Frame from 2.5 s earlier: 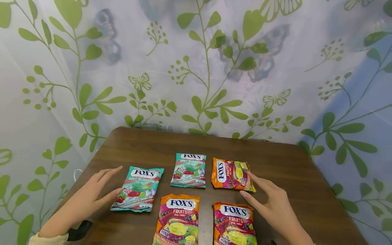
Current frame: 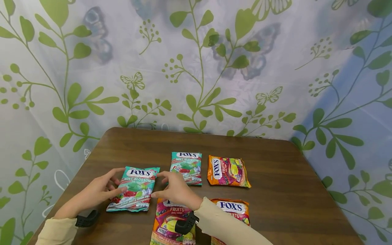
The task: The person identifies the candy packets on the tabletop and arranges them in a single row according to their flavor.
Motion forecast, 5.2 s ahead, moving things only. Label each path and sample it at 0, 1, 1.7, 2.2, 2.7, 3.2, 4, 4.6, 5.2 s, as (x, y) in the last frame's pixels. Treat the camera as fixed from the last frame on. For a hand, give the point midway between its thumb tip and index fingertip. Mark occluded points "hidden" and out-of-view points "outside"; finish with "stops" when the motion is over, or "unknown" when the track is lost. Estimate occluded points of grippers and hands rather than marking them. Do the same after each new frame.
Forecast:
teal Fox's mint candy packet: (134, 189) (134, 189) (133, 187) (130, 173) (126, 160) (122, 153) (120, 147) stops
left hand: (128, 180) (130, 184) (129, 182) (125, 169) (119, 156) (116, 148) (113, 143) (110, 144) (110, 146)
right hand: (155, 186) (148, 189) (146, 185) (144, 172) (139, 160) (135, 154) (134, 150) (132, 152) (130, 153)

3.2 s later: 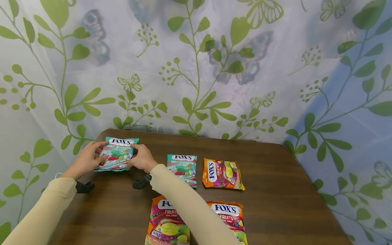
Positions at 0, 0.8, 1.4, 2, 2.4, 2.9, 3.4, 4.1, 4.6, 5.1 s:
left hand: (111, 150) (108, 145) (105, 146) (104, 148) (104, 148) (111, 141) (123, 140) (140, 149) (155, 159) (164, 166)
right hand: (130, 156) (129, 152) (127, 154) (125, 155) (125, 155) (122, 153) (131, 153) (150, 164) (164, 174) (178, 172)

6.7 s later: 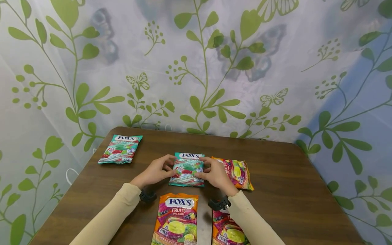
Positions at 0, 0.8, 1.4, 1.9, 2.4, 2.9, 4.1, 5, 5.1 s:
teal Fox's mint candy packet: (187, 169) (188, 170) (188, 170) (188, 170) (187, 171) (182, 166) (163, 153) (157, 152) (157, 152)
left hand: (179, 166) (180, 169) (180, 169) (181, 169) (180, 168) (173, 163) (156, 149) (150, 149) (150, 149)
right hand: (200, 167) (200, 167) (200, 168) (200, 169) (199, 169) (193, 164) (174, 152) (168, 151) (168, 151)

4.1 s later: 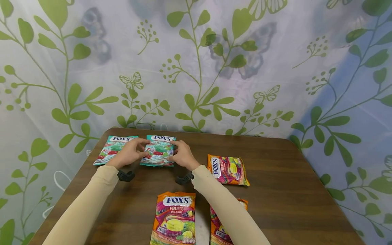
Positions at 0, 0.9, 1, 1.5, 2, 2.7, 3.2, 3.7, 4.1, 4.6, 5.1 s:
left hand: (152, 148) (145, 148) (145, 149) (146, 150) (145, 150) (146, 151) (148, 151) (163, 146) (168, 144) (178, 149) (194, 155)
right hand: (170, 150) (164, 150) (164, 150) (164, 150) (164, 151) (164, 151) (165, 153) (167, 152) (172, 153) (187, 156) (209, 153)

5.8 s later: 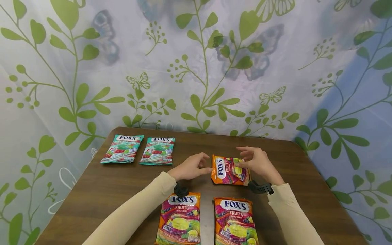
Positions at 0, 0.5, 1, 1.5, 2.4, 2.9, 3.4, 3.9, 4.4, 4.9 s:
orange Fox's fruit candy packet: (231, 171) (232, 171) (232, 171) (231, 171) (230, 171) (226, 170) (217, 165) (207, 155) (200, 151) (197, 150)
left hand: (213, 164) (217, 166) (221, 166) (222, 169) (221, 168) (219, 167) (213, 159) (204, 145) (199, 141) (196, 141)
right hand: (239, 156) (246, 163) (247, 167) (245, 169) (242, 171) (240, 172) (232, 168) (218, 161) (205, 159) (198, 158)

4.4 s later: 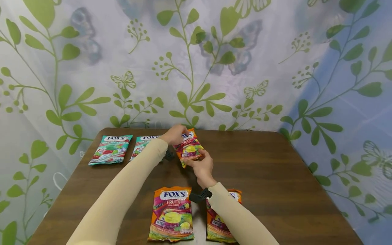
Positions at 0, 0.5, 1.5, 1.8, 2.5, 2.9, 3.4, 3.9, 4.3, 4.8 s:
left hand: (188, 137) (185, 138) (185, 141) (185, 141) (187, 140) (189, 137) (188, 139) (187, 153) (174, 162) (166, 177)
right hand: (194, 154) (187, 154) (182, 156) (182, 156) (186, 158) (187, 157) (189, 159) (188, 173) (189, 185) (189, 195)

